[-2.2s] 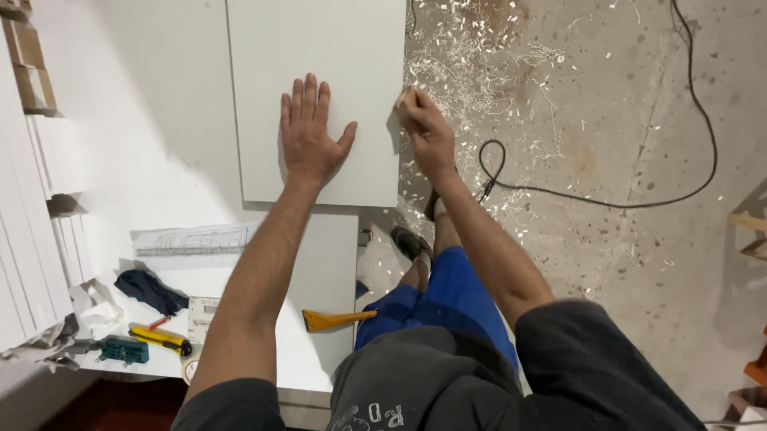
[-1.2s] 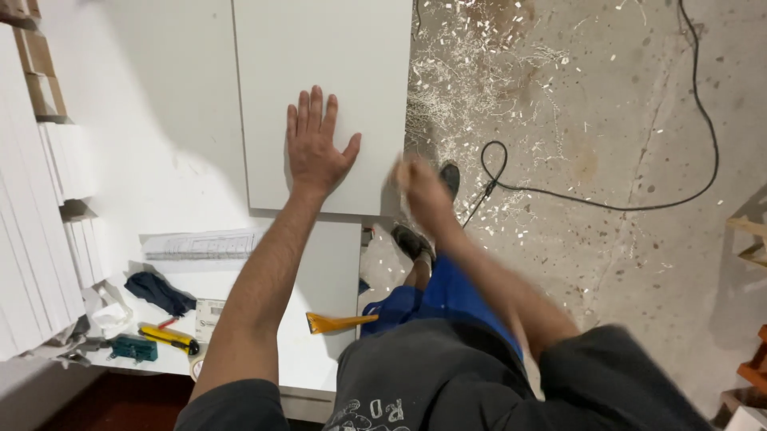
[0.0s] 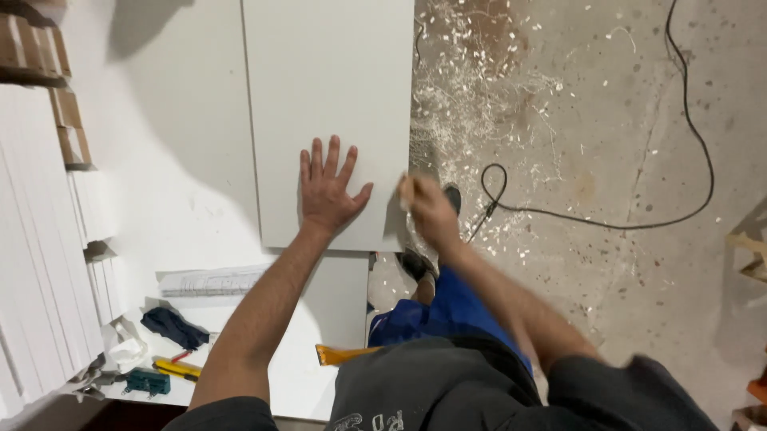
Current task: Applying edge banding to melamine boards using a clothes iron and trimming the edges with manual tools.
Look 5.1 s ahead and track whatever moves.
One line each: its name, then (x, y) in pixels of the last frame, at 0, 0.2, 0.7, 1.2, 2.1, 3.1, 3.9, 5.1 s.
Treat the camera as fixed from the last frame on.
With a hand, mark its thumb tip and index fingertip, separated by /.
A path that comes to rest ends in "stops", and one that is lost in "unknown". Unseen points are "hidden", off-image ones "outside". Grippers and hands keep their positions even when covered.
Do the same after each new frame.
wooden sanding block: (407, 192) (413, 46) (415, 47) outside outside (390, 22) (393, 192) (385, 70)
left hand: (370, 182)/(355, 146) (371, 183)/(357, 146) (372, 183)/(361, 146) (375, 184)/(364, 148) (374, 183)/(365, 146) (360, 178)/(358, 148) stops
right hand: (412, 181)/(421, 189) (412, 72)/(409, 64) (412, 56)/(405, 45) outside outside (393, 38)/(387, 36) (393, 264)/(384, 252) (393, 45)/(384, 61)

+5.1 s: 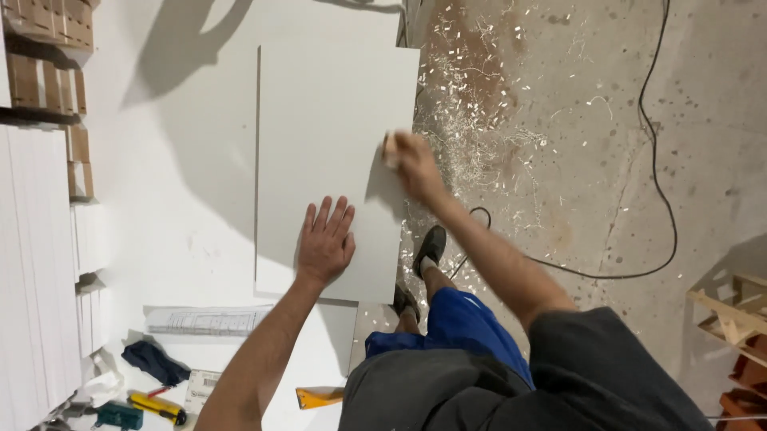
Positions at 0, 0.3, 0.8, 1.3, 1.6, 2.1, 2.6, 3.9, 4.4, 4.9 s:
wooden sanding block: (391, 150) (403, 51) (384, 274) (392, 290) (408, 170) (411, 103) (361, 343) (339, 340) stops
left hand: (351, 230)/(353, 205) (352, 228)/(356, 204) (353, 227)/(358, 202) (352, 226)/(356, 202) (358, 234)/(357, 204) (359, 233)/(358, 204) (353, 224)/(355, 199) (342, 223)/(337, 200) stops
right hand: (400, 127)/(390, 136) (407, 61)/(404, 53) (386, 289)/(378, 280) (396, 307)/(397, 295) (406, 185)/(404, 175) (405, 122)/(402, 113) (364, 360)/(354, 349) (402, 83)/(413, 76) (377, 326)/(375, 319) (388, 300)/(391, 290)

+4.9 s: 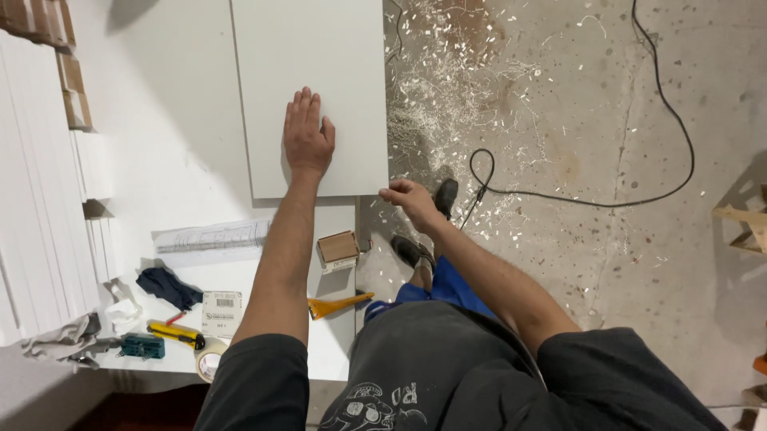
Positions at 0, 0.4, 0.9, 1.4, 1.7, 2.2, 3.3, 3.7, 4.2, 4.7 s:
left hand: (325, 117)/(317, 95) (326, 116)/(317, 93) (326, 116)/(317, 92) (327, 115)/(319, 92) (327, 116)/(319, 91) (326, 113)/(319, 89) (348, 163)/(338, 141) (395, 217)/(394, 183) (334, 216)/(332, 211) (313, 186)/(311, 175)
right hand: (380, 191)/(385, 188) (379, 184)/(385, 184) (384, 115)/(390, 121) (373, 6)/(383, 15) outside outside (390, 187)/(391, 179) (408, 190)/(399, 176) (372, 254)/(362, 234) (332, 269)/(324, 241)

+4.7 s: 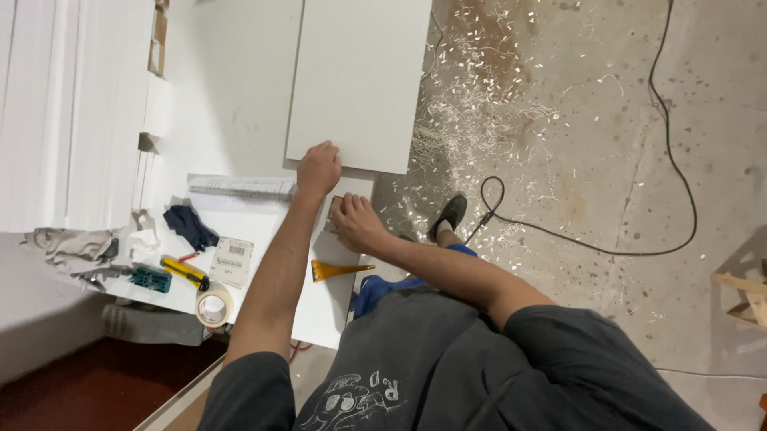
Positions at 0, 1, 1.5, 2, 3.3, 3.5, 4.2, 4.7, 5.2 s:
white melamine board: (360, 72) (360, 72) (360, 72) (360, 72) (360, 72) (360, 72) (368, 53) (370, 32) outside
wooden sanding block: (342, 210) (405, 169) (407, 164) (366, 217) (347, 215) stops
left hand: (337, 158)/(337, 149) (353, 161)/(334, 127) (353, 160)/(335, 127) (353, 159)/(336, 126) (357, 157)/(338, 124) (356, 159)/(337, 126) (356, 160)/(339, 134) (373, 149)/(380, 165) (193, 136)/(208, 179)
right hand: (339, 235)/(337, 208) (408, 176)/(402, 169) (409, 175)/(402, 167) (369, 221)/(357, 213) (395, 172)/(401, 173) (397, 160)/(404, 162) outside outside outside

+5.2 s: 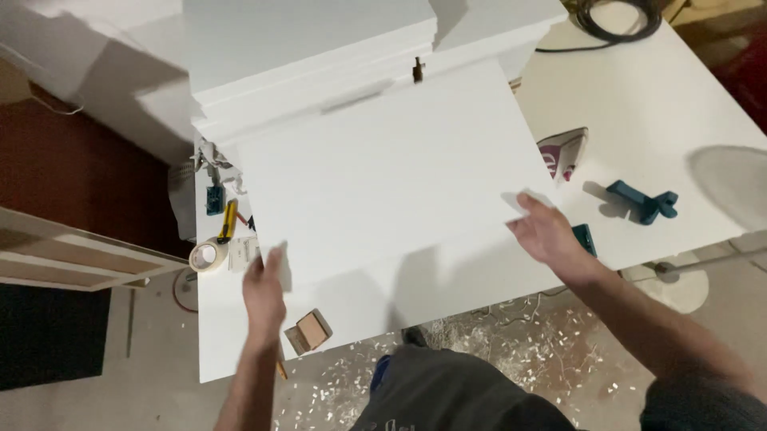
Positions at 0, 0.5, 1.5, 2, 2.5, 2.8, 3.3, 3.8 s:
white melamine board: (393, 174) (317, 69) (296, 3) outside (295, 35) stops
left hand: (280, 243)/(265, 252) (221, 122)/(219, 141) (219, 100)/(202, 88) (217, 97)/(204, 87) (296, 143)/(291, 138) (423, 237)/(416, 208) (432, 238)/(437, 213) (471, 245)/(503, 239)
right hand: (522, 200)/(513, 197) (446, 62)/(443, 68) (432, 34)/(430, 15) (429, 27)/(429, 13) (421, 135)/(420, 151) (420, 202)/(395, 218) (435, 222)/(421, 212) (496, 288)/(477, 257)

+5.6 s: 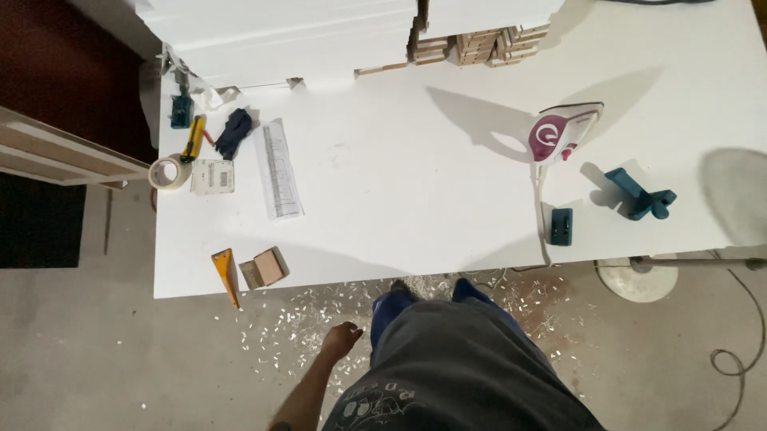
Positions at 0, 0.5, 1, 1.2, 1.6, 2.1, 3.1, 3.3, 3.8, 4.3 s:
small teal rectangular edge trimmer: (561, 226) (561, 226) (561, 226) (561, 226) (561, 226) (561, 226) (570, 213) (610, 186) (610, 184) hidden
left hand: (361, 331)/(355, 331) (356, 335)/(348, 333) (357, 332)/(349, 331) (359, 338)/(350, 335) (376, 353)/(378, 360) (386, 352)/(387, 339) (540, 269)/(524, 272) (540, 273)/(525, 275) (523, 284)/(512, 286) (501, 289)/(491, 290)

